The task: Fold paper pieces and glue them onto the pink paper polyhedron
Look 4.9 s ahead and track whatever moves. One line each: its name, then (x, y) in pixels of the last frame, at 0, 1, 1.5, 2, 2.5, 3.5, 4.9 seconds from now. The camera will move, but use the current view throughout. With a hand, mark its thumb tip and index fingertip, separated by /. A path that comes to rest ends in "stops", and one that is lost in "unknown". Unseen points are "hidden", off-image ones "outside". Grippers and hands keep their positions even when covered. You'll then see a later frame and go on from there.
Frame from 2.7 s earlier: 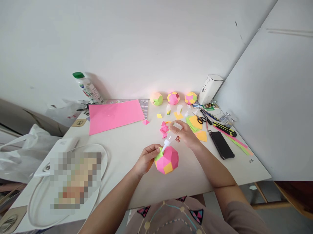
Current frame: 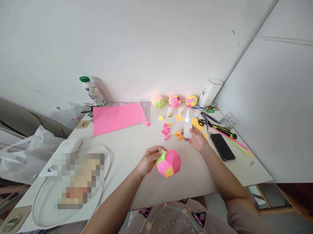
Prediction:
small clear glue bottle: (187, 126) (192, 134) stops
left hand: (163, 152)/(164, 156) (167, 155)/(167, 161) (167, 156)/(170, 160) (167, 156)/(169, 160) (168, 156)/(169, 160) (171, 156)/(171, 162) (170, 157)/(171, 163)
right hand: (189, 130)/(186, 129) (191, 142)/(187, 143) (175, 156)/(170, 148) stops

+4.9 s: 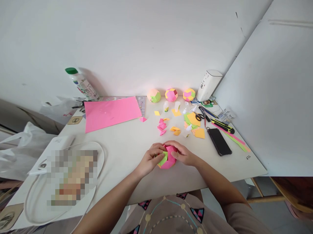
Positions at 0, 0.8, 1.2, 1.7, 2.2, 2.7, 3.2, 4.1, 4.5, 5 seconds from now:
pink paper polyhedron: (167, 157) (167, 157) (167, 157) (168, 157) (168, 157) (167, 157) (167, 157) (160, 142) (162, 144) (162, 145)
left hand: (165, 153)/(166, 159) (164, 154)/(166, 160) (164, 154)/(166, 160) (167, 156)/(166, 163) (167, 154)/(165, 163) (165, 153)/(166, 161) (165, 154)/(164, 161) (160, 153)/(166, 153) (160, 153)/(165, 154) (160, 154)/(163, 154)
right hand: (171, 152)/(164, 145) (172, 152)/(165, 149) (172, 153)/(165, 150) (173, 155)/(165, 151) (172, 153)/(164, 149) (171, 151)/(163, 145) (170, 151)/(163, 145) (169, 151)/(163, 148) (169, 152)/(169, 153) (169, 154)/(168, 154)

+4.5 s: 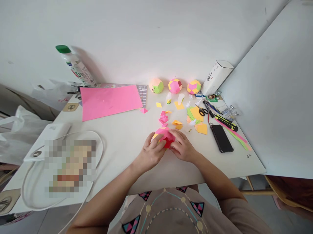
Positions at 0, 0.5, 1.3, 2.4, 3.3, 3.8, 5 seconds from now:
left hand: (161, 147)/(166, 148) (161, 148)/(165, 148) (161, 146)/(165, 148) (160, 144)/(161, 148) (160, 147)/(159, 152) (160, 147)/(159, 152) (163, 146)/(164, 150)
right hand: (171, 147)/(171, 148) (171, 149)/(170, 149) (168, 150)/(166, 136) stops

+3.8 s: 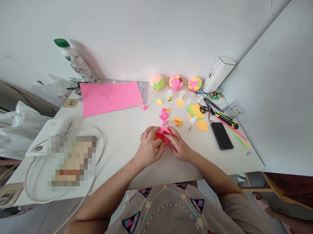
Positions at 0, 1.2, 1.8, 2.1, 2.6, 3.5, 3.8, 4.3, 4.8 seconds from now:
pink paper polyhedron: (163, 136) (164, 138) (170, 145) (166, 150) (165, 151) stops
left hand: (161, 144)/(160, 149) (163, 143)/(164, 146) (166, 144)/(168, 131) (164, 142)/(168, 138) (163, 143)/(164, 142) (156, 143)/(159, 142) stops
right hand: (170, 144)/(164, 134) (170, 146)/(165, 133) (178, 136)/(173, 131) (170, 146)/(168, 138) (170, 140)/(168, 144) (167, 141)/(165, 138) (168, 140)/(166, 139) (167, 140)/(164, 142) (166, 141)/(162, 144)

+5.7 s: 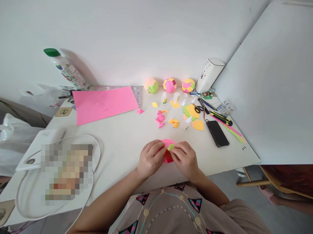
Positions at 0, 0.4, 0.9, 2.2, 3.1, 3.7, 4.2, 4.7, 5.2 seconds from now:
pink paper polyhedron: (168, 151) (168, 151) (168, 151) (170, 145) (165, 137) (169, 148) stops
left hand: (162, 150)/(169, 149) (164, 152)/(170, 151) (165, 152)/(171, 152) (173, 162)/(169, 135) (160, 141)/(154, 126) (164, 147)/(165, 132) (172, 158)/(167, 131) (173, 161)/(170, 134) (173, 158)/(168, 135)
right hand: (174, 150)/(169, 154) (174, 150)/(170, 156) (174, 150)/(170, 156) (174, 128)/(165, 131) (171, 135)/(172, 136) (169, 147)/(168, 147) (171, 141)/(171, 144) (168, 148)/(170, 149) (168, 146)/(169, 149)

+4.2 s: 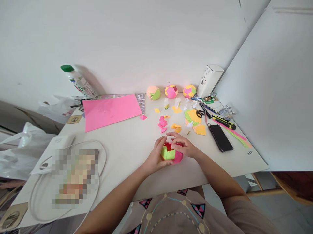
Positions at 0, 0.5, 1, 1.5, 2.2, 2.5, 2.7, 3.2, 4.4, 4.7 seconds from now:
pink paper polyhedron: (171, 152) (171, 152) (171, 152) (171, 152) (170, 149) (167, 146) (166, 143) stops
folded yellow-orange paper piece: (176, 127) (176, 127) (176, 127) (176, 127) (176, 127) (176, 127) (176, 127) (176, 127) (184, 123) (182, 124)
left hand: (173, 163)/(168, 136) (175, 166)/(171, 139) (175, 164)/(170, 140) (173, 160)/(170, 139) (172, 159)/(164, 136) (170, 153)/(159, 133) (162, 145)/(159, 131) (167, 152)/(157, 130) (139, 143)/(133, 125) (142, 141)/(138, 125)
right hand: (172, 146)/(172, 149) (170, 153)/(171, 154) (169, 151)/(171, 154) (172, 144)/(170, 147) (169, 151)/(172, 152) (172, 141)/(169, 146) (175, 137)/(169, 139) (174, 138)/(172, 132) (184, 132)/(181, 127) (182, 133)/(179, 126)

